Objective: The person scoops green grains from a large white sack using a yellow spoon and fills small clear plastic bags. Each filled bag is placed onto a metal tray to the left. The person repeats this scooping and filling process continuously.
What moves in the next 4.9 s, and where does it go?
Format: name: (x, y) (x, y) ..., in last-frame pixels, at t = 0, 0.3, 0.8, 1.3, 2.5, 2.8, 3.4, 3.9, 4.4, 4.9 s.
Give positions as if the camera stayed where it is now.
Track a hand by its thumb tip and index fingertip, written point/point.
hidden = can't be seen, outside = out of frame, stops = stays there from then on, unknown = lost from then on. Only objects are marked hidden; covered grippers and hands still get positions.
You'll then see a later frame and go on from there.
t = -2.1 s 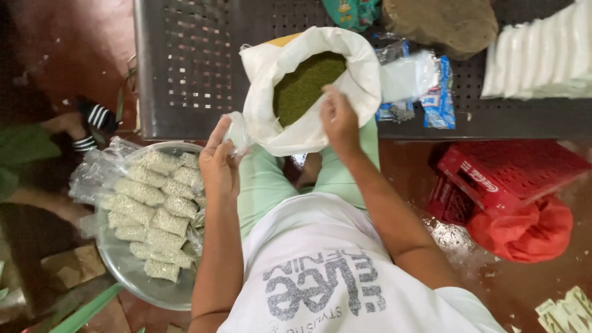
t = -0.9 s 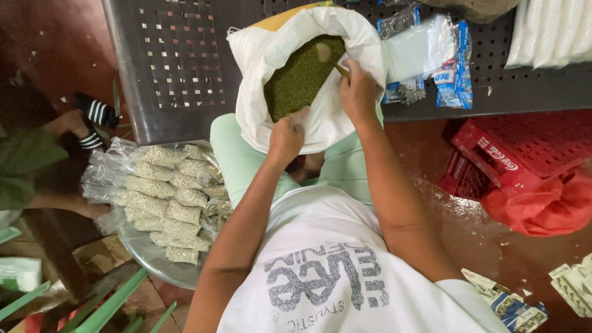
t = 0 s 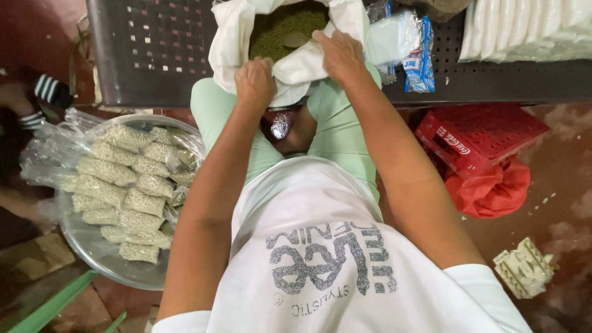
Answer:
large white sack of green grains: (287, 42) (277, 45) (278, 84) (281, 106) (270, 83) (268, 81) (271, 83) (275, 84) (275, 98) (275, 98)
yellow spoon: (298, 41) (298, 41) (298, 41) (298, 41) (298, 41) (298, 41) (298, 41) (298, 41) (274, 102) (276, 92)
small clear plastic bag: hidden hidden hidden (271, 124) (255, 109) (248, 116) (253, 121) (242, 116) (233, 123) (246, 122)
left hand: (261, 73)/(268, 77) (246, 91)/(253, 90) (285, 160)/(268, 145) (272, 137)/(279, 111) (260, 125)/(272, 121) (253, 129)/(268, 116) (252, 124)/(262, 109) (260, 130)/(269, 117) (234, 127)/(242, 127) (247, 130)/(251, 128)
right hand: (338, 54)/(314, 40) (317, 51)/(303, 58) (299, 112)/(298, 112) (314, 111)/(313, 105) (281, 123)/(277, 114) (272, 125)/(268, 117) (275, 140)/(267, 129) (271, 140)/(277, 138) (278, 107)/(279, 94) (291, 89)/(287, 86)

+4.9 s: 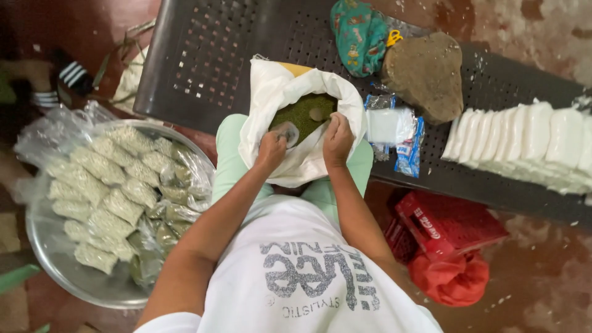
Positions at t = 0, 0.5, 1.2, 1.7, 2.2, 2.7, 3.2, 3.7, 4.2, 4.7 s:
large white sack of green grains: (302, 120) (302, 120) (302, 120) (302, 120) (302, 120) (302, 120) (302, 120) (302, 120) (302, 120) (316, 127)
yellow spoon: (322, 116) (325, 119) (330, 124) (351, 131) (368, 142) (352, 141) (376, 135) (346, 117) (329, 121) (348, 122)
small clear plastic bag: (287, 133) (299, 133) (307, 134) (336, 134) (331, 139) (329, 139) (324, 139) (317, 140) (320, 131) (329, 135)
left hand: (287, 140)/(289, 139) (296, 134)/(290, 131) (295, 144)/(298, 125) (309, 140)/(321, 122) (324, 150)/(324, 125) (312, 142)/(320, 134) (308, 144)/(313, 131) (303, 148)/(302, 142) (306, 140)/(302, 122) (319, 145)/(319, 140)
right hand: (336, 116)/(332, 113) (342, 121)/(333, 119) (349, 125)/(339, 125) (375, 141)/(368, 136) (396, 145)/(385, 144) (341, 145)/(344, 142) (374, 139)/(370, 133) (349, 123)/(341, 120) (333, 121)/(327, 120) (339, 103)/(352, 85)

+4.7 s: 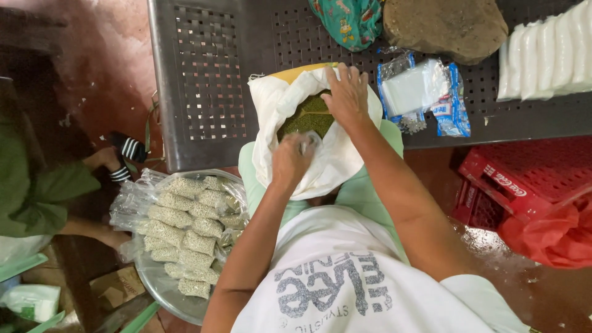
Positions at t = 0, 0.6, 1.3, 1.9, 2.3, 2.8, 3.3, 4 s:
large white sack of green grains: (313, 126) (311, 143) (315, 145) (311, 129) stops
small clear plastic bag: (308, 142) (306, 154) (306, 154) (315, 163) (308, 161) (310, 155) (306, 150) (298, 148)
left hand: (314, 148)/(312, 142) (264, 111)/(271, 121) (327, 185)/(324, 171) (323, 163)/(306, 154) (302, 157)/(294, 151) (296, 150)/(287, 142) (298, 147)/(302, 148) (294, 151)/(300, 136)
right hand: (323, 95)/(329, 71) (304, 114)/(313, 84) (333, 97)/(339, 105) (332, 130)/(334, 131) (316, 154)/(312, 145) (319, 141)/(319, 135) (312, 137)/(315, 135) (319, 135)/(309, 127)

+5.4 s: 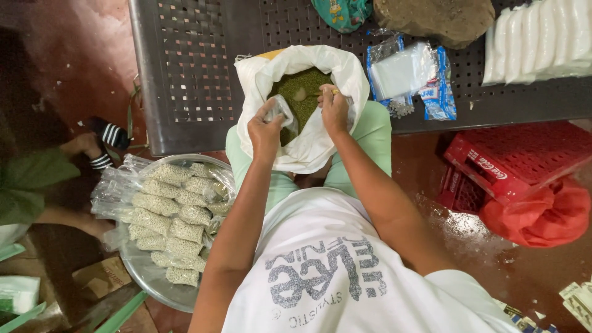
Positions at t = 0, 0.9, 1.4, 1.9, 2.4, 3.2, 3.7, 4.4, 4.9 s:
yellow spoon: (313, 94) (310, 102) (263, 143) (229, 148) (213, 157) (221, 139) (277, 102) (270, 125) (240, 151)
left hand: (281, 119)/(272, 101) (285, 127)/(283, 108) (279, 115)/(275, 96) (280, 123)/(276, 99) (280, 123)/(287, 111) (272, 123)/(272, 106) (271, 124)/(273, 110) (274, 123)/(270, 107) (280, 122)/(276, 103)
right hand: (327, 86)/(320, 88) (342, 98)/(335, 93) (340, 110)/(330, 108) (311, 110)/(302, 112) (296, 121)/(292, 116) (321, 120)/(310, 117) (325, 94)/(322, 88) (338, 108)/(330, 104) (325, 117)/(316, 115)

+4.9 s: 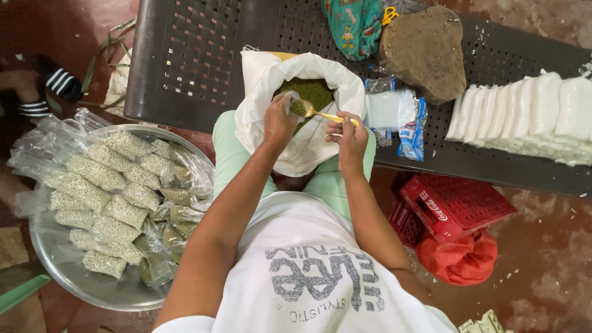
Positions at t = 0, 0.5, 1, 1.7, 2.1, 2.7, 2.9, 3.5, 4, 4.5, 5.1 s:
yellow spoon: (320, 114) (312, 111) (310, 109) (308, 111) (322, 107) (317, 88) (310, 92) (327, 105) (325, 109) (318, 106) (324, 101)
left hand: (294, 114)/(295, 96) (295, 116)/(297, 96) (293, 109)/(287, 99) (288, 103)/(288, 98) (286, 107)/(287, 108) (285, 111)/(292, 104) (286, 113)/(292, 102) (289, 109)/(292, 91) (290, 107)/(299, 90) (293, 106)/(303, 90) (281, 102)/(290, 86)
right hand: (347, 118)/(337, 115) (319, 123)/(317, 114) (319, 124)/(316, 116) (321, 130)/(315, 121) (345, 116)/(336, 114) (332, 94)/(327, 89) (325, 99)/(319, 93) (357, 114)/(349, 109) (345, 111)/(336, 110) (326, 114)/(323, 106) (324, 103)/(323, 98)

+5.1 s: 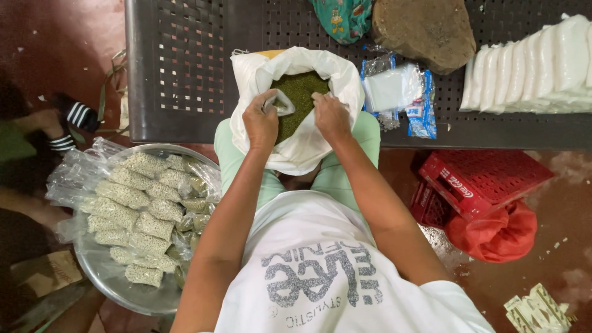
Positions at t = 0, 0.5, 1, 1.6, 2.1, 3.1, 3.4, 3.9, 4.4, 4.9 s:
small clear plastic bag: (280, 104) (288, 102) (294, 96) (288, 102) (287, 109) (282, 108) (281, 106) (275, 109) stops
left hand: (269, 110)/(275, 92) (283, 94)/(283, 78) (269, 79)/(276, 84) (284, 97)/(282, 94) (286, 99)/(285, 102) (274, 106)/(275, 108) (267, 105)/(283, 98) (268, 112)/(279, 101) (265, 116)/(273, 103) (267, 115)/(273, 97)
right hand: (315, 101)/(314, 96) (292, 89)/(284, 84) (309, 89)/(310, 82) (293, 99)/(295, 84) (287, 98)/(289, 94) (294, 106)/(292, 96) (297, 100)/(300, 85) (315, 109)/(313, 99) (317, 99)/(315, 94) (331, 94)/(321, 92)

